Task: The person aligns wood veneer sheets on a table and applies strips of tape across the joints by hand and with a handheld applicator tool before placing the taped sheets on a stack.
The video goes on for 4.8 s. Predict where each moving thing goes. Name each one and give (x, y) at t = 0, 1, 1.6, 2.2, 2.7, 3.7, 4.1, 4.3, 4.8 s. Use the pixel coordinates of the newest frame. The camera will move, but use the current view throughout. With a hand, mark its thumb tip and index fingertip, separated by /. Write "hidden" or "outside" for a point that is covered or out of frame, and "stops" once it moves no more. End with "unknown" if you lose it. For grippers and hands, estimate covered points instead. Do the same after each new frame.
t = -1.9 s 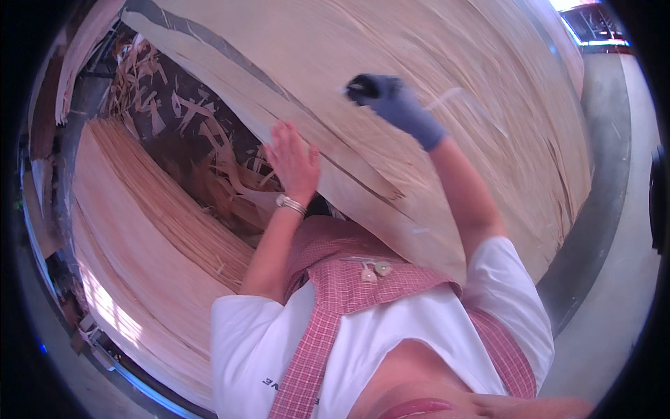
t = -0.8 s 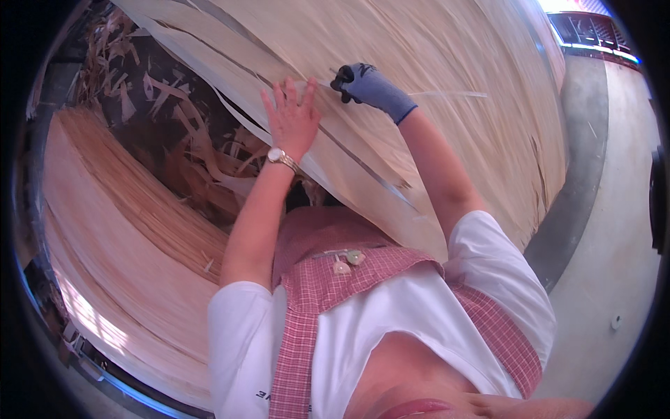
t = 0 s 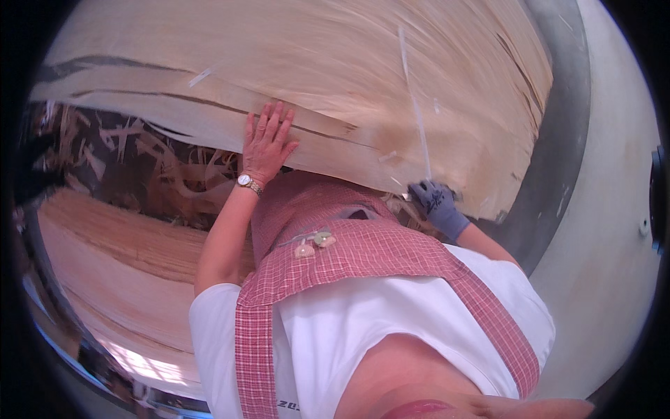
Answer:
large pale wood veneer sheet: (335, 63) (335, 63) (335, 63) (335, 63) (335, 63) (335, 63) (335, 63) (335, 63) outside
white tape strip: (417, 110) (340, 128) (338, 136) (336, 148) (420, 233) (305, 28) (302, 30) (304, 34) (355, 40)
small black tape cutter knife: (415, 195) (350, 166) (344, 180) (343, 175) (481, 193) (220, 85) (233, 86) (269, 90) (397, 41)
left hand: (296, 143)/(292, 111) (321, 126)/(346, 114) (321, 144)/(339, 122) (317, 148)/(342, 141) (292, 147)/(302, 122) (237, 123)/(204, 103) (242, 119)/(217, 96) (244, 119)/(219, 94) (252, 116)/(225, 87)
right hand: (416, 204)/(413, 193) (345, 138)/(339, 143) (340, 157)/(338, 163) (338, 162)/(339, 163) (478, 192)/(485, 192) (216, 100)/(230, 80) (233, 104)/(238, 94) (244, 112)/(245, 103) (401, 27)/(397, 26)

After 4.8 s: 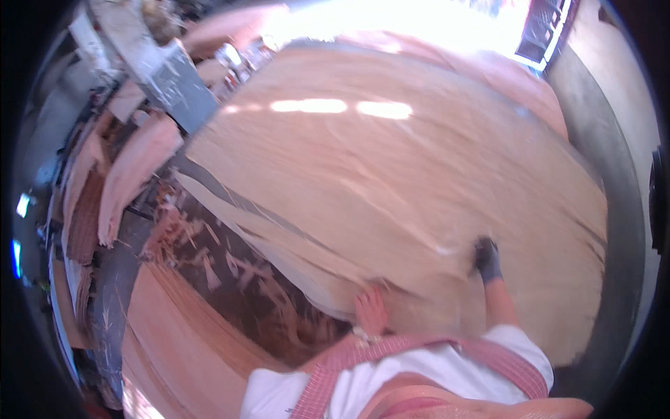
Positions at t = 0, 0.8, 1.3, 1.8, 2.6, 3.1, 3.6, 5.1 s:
large pale wood veneer sheet: (403, 178) (426, 219) (363, 202) (309, 179) (242, 152) (227, 155) (231, 159) (363, 217)
white tape strip: (455, 251) (475, 237) (467, 188) (270, 178) (228, 122) (196, 154) (193, 134) (226, 172)
small black tape cutter knife: (483, 247) (516, 248) (409, 177) (282, 144) (232, 121) (199, 126) (192, 105) (236, 179)
left hand: (388, 308)/(375, 287) (415, 268)/(418, 244) (338, 248)/(319, 230) unknown
right hand: (484, 236)/(482, 235) (522, 234)/(521, 232) (410, 180)/(402, 174) (277, 147)/(270, 140) (230, 124)/(228, 119) (199, 129)/(195, 127) (192, 106)/(188, 104) (230, 196)/(226, 192)

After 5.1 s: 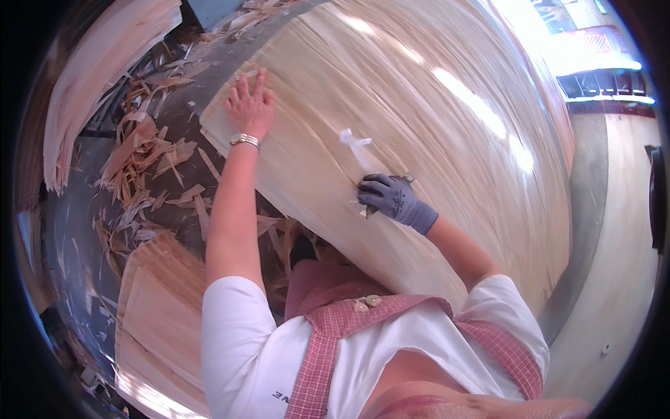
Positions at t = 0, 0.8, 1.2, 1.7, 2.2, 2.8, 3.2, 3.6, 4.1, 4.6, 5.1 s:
white tape strip: (358, 150) (413, 173) (438, 184) (416, 318) (398, 291) (447, 279) (470, 271) (456, 302) (511, 270) (534, 229) (522, 162)
small black tape cutter knife: (387, 181) (382, 172) (378, 171) (442, 286) (414, 258) (436, 280) (491, 257) (479, 267) (507, 292) (534, 260) (519, 191)
left hand: (266, 93)/(262, 70) (344, 191)/(328, 165) (361, 200)/(358, 173) (353, 197)/(352, 171) (389, 248)/(409, 238) (413, 269)/(430, 263) (472, 258)/(490, 250) (473, 261)/(487, 257) (517, 260)/(508, 261) (544, 219)/(539, 217) (526, 151)/(522, 149)
right hand: (370, 204)/(362, 195) (374, 183)/(371, 174) (371, 181)/(380, 171) (432, 288)/(425, 279) (411, 259)/(410, 261) (436, 279)/(436, 280) (490, 253)/(487, 254) (480, 264)/(472, 264) (511, 281)/(513, 279) (532, 254)/(538, 252) (526, 175)/(521, 175)

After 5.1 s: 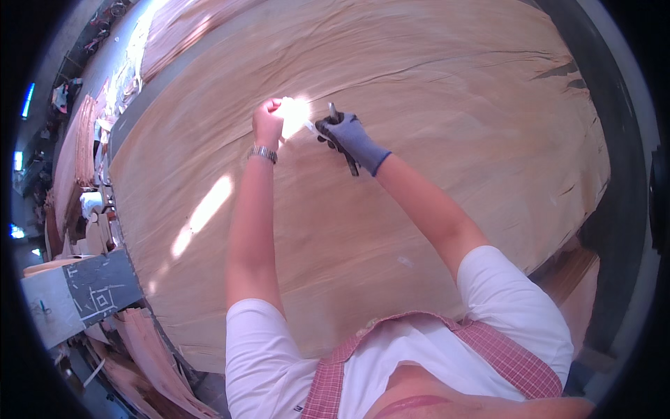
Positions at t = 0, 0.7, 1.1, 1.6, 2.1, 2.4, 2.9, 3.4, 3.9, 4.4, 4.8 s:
white tape strip: (300, 118) (318, 103) (419, 69) (419, 74) (405, 68) (456, 72) (524, 86) (507, 60) stops
small black tape cutter knife: (343, 141) (342, 104) (443, 84) (444, 91) (439, 84) (485, 92) (534, 106) (517, 77) (514, 48) (520, 70) (535, 220)
left hand: (289, 101)/(286, 105) (309, 128)/(302, 119) (372, 84)/(371, 63) (410, 75)/(409, 68) (409, 83)/(410, 77) (407, 81)/(408, 75) (421, 82)/(416, 69) (496, 81)/(496, 65) (505, 74)/(507, 65) (497, 80)/(500, 63) (408, 242)/(385, 229)
right hand: (317, 123)/(319, 128) (332, 109)/(337, 105) (424, 69)/(426, 78) (426, 79)/(427, 88) (414, 79)/(415, 75) (481, 94)/(484, 92) (526, 90)/(524, 92) (509, 61)/(507, 65) (511, 52)/(509, 51) (511, 58)/(512, 55) (524, 209)/(529, 194)

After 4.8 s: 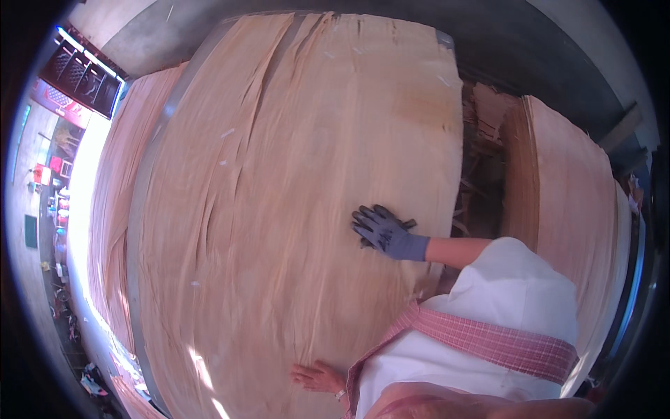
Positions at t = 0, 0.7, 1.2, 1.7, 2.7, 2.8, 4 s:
large pale wood veneer sheet: (298, 204) (298, 204) (298, 204) (298, 204) (298, 204) (298, 204) (192, 408)
small black tape cutter knife: (387, 230) (371, 192) (309, 376) (300, 418) outside outside outside
left hand: (311, 358)/(291, 364) (346, 402)/(330, 415) outside outside outside outside (148, 388)/(144, 382)
right hand: (363, 242)/(354, 224) (362, 195)/(353, 182) (306, 377)/(295, 379) (299, 418)/outside outside outside outside

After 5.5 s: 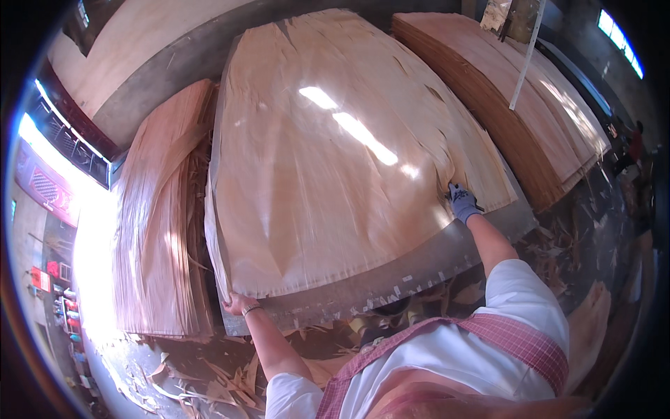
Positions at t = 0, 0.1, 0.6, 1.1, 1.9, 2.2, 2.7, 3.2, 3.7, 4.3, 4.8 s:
large pale wood veneer sheet: (335, 152) (336, 152) (338, 166) (340, 175) (339, 183) (356, 179) (354, 199) (349, 227) (322, 220) (295, 202) (295, 202)
small black tape cutter knife: (459, 198) (465, 207) (471, 214) (475, 225) (472, 214) (477, 225) (474, 228) (479, 229) (482, 219) (288, 288) (284, 290)
left hand: (232, 291)/(225, 299) (234, 299)/(227, 307) (231, 312)/(235, 312) (237, 318)/(239, 320) (230, 306)/(234, 311) (237, 308)/(241, 313) (226, 312)/(233, 317) (234, 312)/(235, 314) (259, 300)/(237, 290) (233, 296)/(219, 276) (243, 309)/(231, 284)
right hand: (454, 199)/(455, 188) (456, 206)/(457, 195) (465, 212)/(475, 200) (466, 218)/(474, 204) (465, 210)/(473, 197) (470, 222)/(477, 209) (465, 226)/(474, 212) (468, 222)/(478, 210) (472, 215)/(479, 202) (285, 286)/(280, 267) (278, 286)/(277, 270)

